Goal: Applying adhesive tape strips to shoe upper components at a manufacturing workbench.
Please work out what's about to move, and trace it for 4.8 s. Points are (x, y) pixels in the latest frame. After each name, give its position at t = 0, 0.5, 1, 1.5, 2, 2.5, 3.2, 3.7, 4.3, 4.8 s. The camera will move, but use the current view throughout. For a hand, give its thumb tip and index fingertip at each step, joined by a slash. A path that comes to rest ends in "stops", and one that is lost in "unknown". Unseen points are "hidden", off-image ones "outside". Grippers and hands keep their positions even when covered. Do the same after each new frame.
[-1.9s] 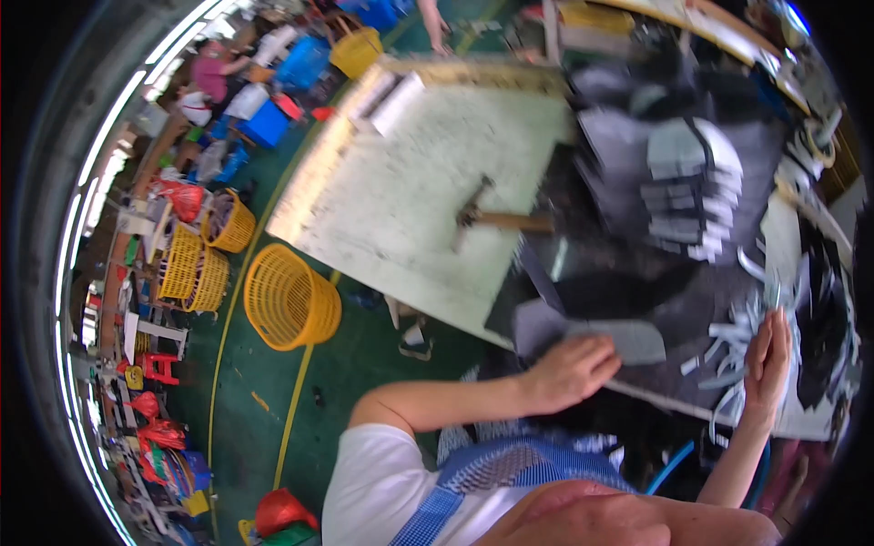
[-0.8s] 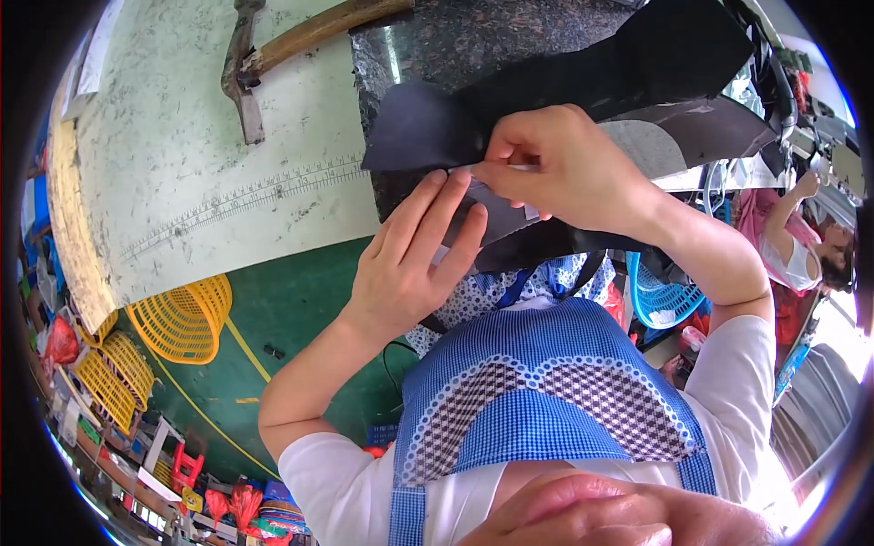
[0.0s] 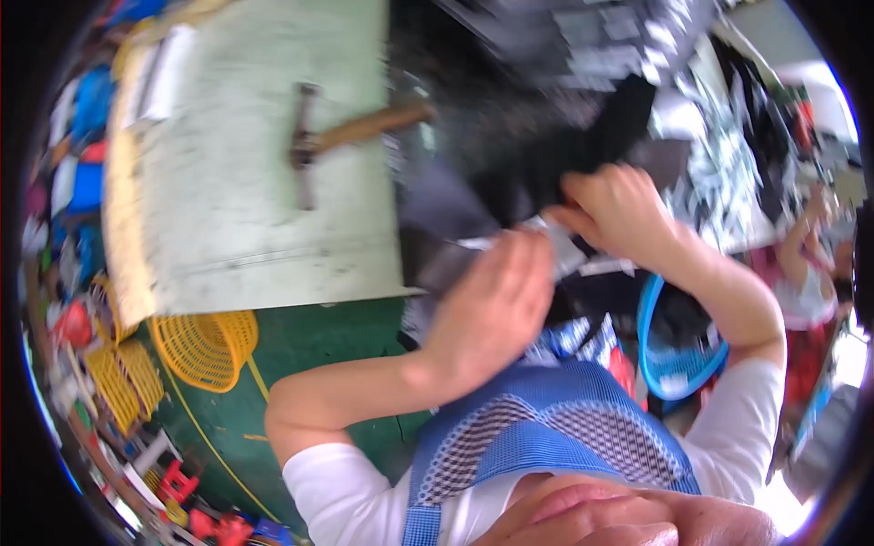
black shoe upper with grey lining: (533, 205) (532, 197) (547, 203) (553, 200) (553, 196) (564, 200) (558, 198) (540, 205) (547, 205) (534, 208)
pale blue tape strip: (535, 225) (538, 210) (544, 216) (548, 217) (553, 215) (549, 213) (715, 242) (677, 246) (623, 252) (524, 242)
left hand: (516, 315)/(534, 256) (516, 273)/(521, 246) (539, 283)/(552, 237) (525, 276)/(533, 241) (523, 265)/(530, 243) (577, 279)/(588, 239) (527, 283)/(531, 251) (566, 349)/(548, 317) (461, 280)/(464, 253) (458, 236)/(451, 231)
right hand: (553, 215)/(582, 205) (592, 212)/(594, 209) (579, 206)/(589, 203) (601, 216)/(609, 201) (615, 207)/(619, 201) (621, 198)/(631, 190) (854, 250)/(852, 229) (553, 263)/(541, 254) (643, 247)/(634, 257) (543, 239)/(542, 244)

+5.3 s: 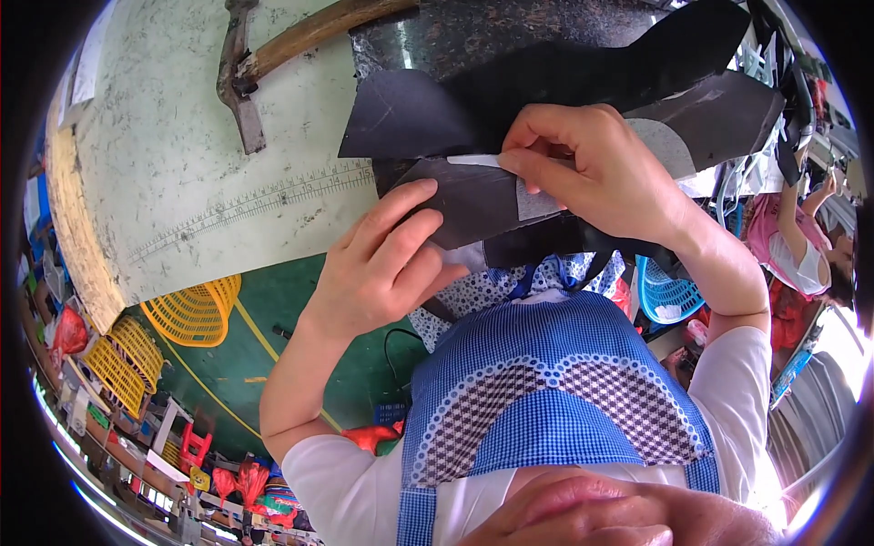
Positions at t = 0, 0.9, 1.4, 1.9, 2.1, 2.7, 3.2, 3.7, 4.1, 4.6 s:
black shoe upper with grey lining: (560, 106) (537, 120) (549, 110) (540, 105) (538, 88) (569, 133) (546, 142) (552, 155) (533, 164) (515, 174)
pale blue tape strip: (485, 160) (549, 132) (556, 124) (520, 134) (492, 134) (470, 162) hidden hidden hidden hidden
left hand: (455, 263)/(428, 244) (532, 206)/(548, 158) (548, 188)/(560, 147) (597, 191)/(605, 115) (614, 181)/(605, 108) (589, 181)/(586, 177) (580, 170)/(580, 184) (499, 171)/(514, 152) (416, 175)/(436, 150) (370, 253)/(404, 183)
right hand: (515, 157)/(519, 158) (607, 124)/(640, 113) (645, 114)/(650, 112) (640, 92)/(647, 87) (652, 83)/(663, 71) (665, 63)/(657, 83) (669, 136)/(661, 96) (608, 190)/(608, 167) (549, 188)/(522, 139) (592, 191)/(553, 167)

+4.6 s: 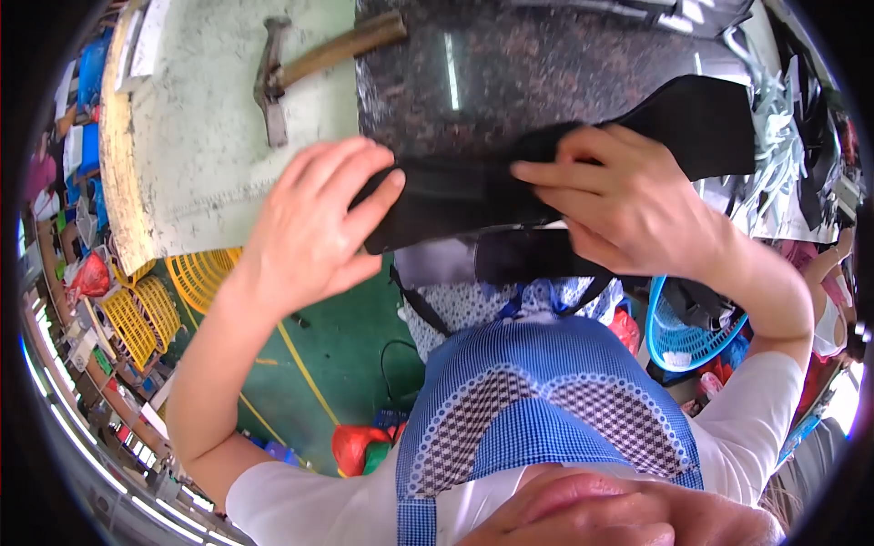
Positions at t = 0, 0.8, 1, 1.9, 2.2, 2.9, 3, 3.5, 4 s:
black shoe upper with grey lining: (505, 191) (526, 130) (533, 137) (520, 239) stops
bundle of pale blue tape strips: (773, 136) (773, 136) (773, 136) (773, 136) (752, 135) (742, 135) (744, 126) (762, 116) (746, 104)
left hand: (362, 245)/(393, 186) (498, 214)/(540, 172) (510, 218)/(511, 178) unknown
right hand: (574, 211)/(536, 185) (571, 175)/(566, 164) (564, 204)/(568, 184) (695, 149)/(704, 132) (807, 121)/(796, 109) (750, 127)/(758, 125) (777, 116)/(773, 116) unknown

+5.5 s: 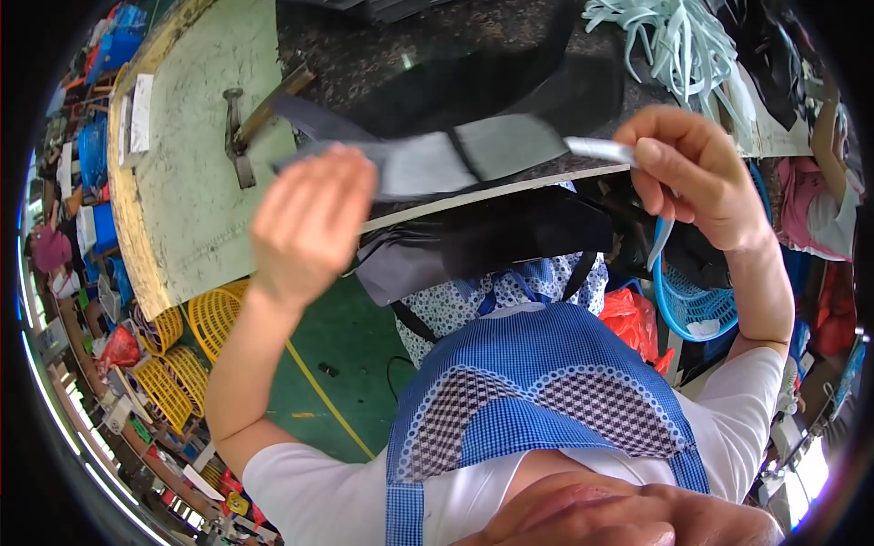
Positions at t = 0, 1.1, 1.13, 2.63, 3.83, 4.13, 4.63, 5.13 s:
black shoe upper with grey lining: (451, 126) (480, 159) (479, 157) (474, 130) (473, 164) (470, 155) (459, 176) (456, 182)
pale blue tape strip: (621, 153) (468, 172) (467, 170) (426, 157) hidden hidden hidden hidden
left hand: (374, 184)/(387, 155) (425, 247)/(428, 202) (431, 249)/(429, 196) (551, 194)/(539, 114) (501, 172)/(501, 179) (436, 151)/(434, 135) (364, 187)/(373, 161) (315, 223)/(342, 182)
right hand: (633, 142)/(618, 162) (496, 150)/(513, 149) (494, 142)/(510, 141) (584, 76)/(597, 62) (603, 126)/(573, 88) (548, 133)/(531, 124) (471, 194)/(433, 144) (473, 208)/(410, 189)

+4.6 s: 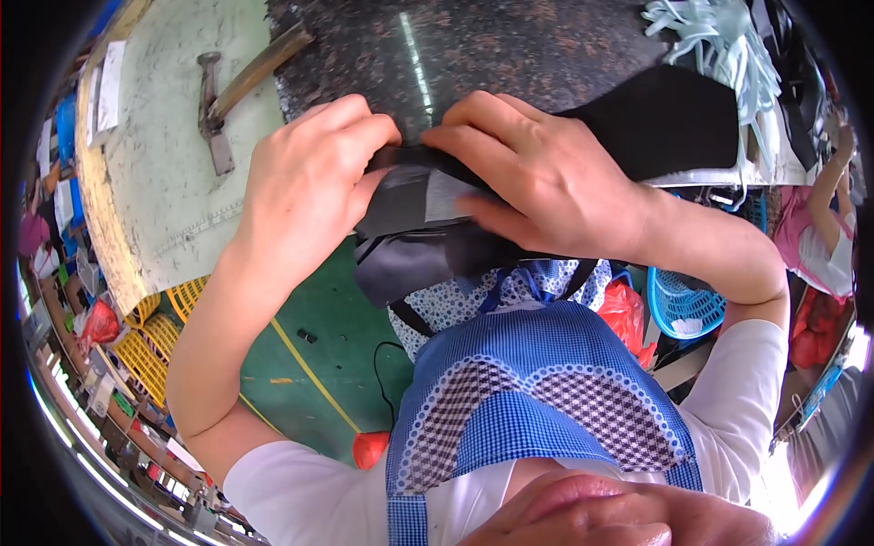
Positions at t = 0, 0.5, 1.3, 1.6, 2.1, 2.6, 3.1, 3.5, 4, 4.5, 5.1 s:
black shoe upper with grey lining: (478, 171) (473, 177) (494, 236) (531, 243) stops
black shoe upper with grey lining: hidden hidden hidden hidden hidden (469, 105) (494, 125) (512, 125) (515, 141) (498, 138) (488, 111)
pale blue tape strip: hidden hidden hidden hidden (743, 155) (770, 151) (759, 266) (447, 177) (493, 161) (515, 134) (481, 119)
left hand: (366, 176)/(379, 148) (305, 216)/(339, 169) (482, 296)/(487, 292) (490, 284)/(508, 260) unknown
right hand: (492, 196)/(458, 137) (491, 209)/(421, 182) (643, 292)/(652, 280) (671, 174)/(696, 210) (745, 184)/(734, 198) (772, 165)/(761, 156) (845, 236)/(807, 212) (471, 176)/(485, 178) (542, 144)/(572, 145) (584, 94)/(604, 80) (609, 90)/(628, 99)

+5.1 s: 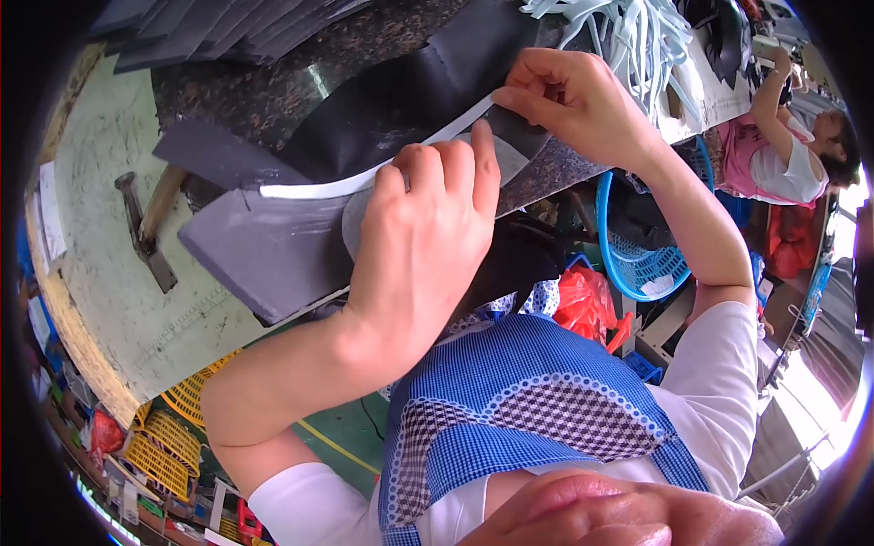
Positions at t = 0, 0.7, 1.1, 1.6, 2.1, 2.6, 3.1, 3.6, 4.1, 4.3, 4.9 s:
black shoe upper with grey lining: (389, 157) (414, 142) (404, 195) (398, 180) (404, 196) (388, 206) (379, 206) (414, 208) (450, 291) (466, 285) (466, 285)
pale blue tape strip: (380, 173) (430, 139) hidden hidden hidden hidden hidden hidden hidden hidden hidden
left hand: (452, 207)/(453, 149) (387, 142)/(351, 109) (457, 205)/(457, 207) (409, 177)/(408, 188) (328, 234)/(332, 214) (280, 244)/(279, 228) (244, 292)/(256, 236) (368, 277)/(384, 213) unknown
right hand: (501, 101)/(525, 102) (523, 115)/(504, 73) (519, 76)/(516, 54) (504, 178)/(465, 151) (476, 212)/(464, 183) (425, 212)/(355, 193) (410, 229)/(332, 222) (466, 254)/(465, 243) (533, 308)/(511, 283) outside unknown

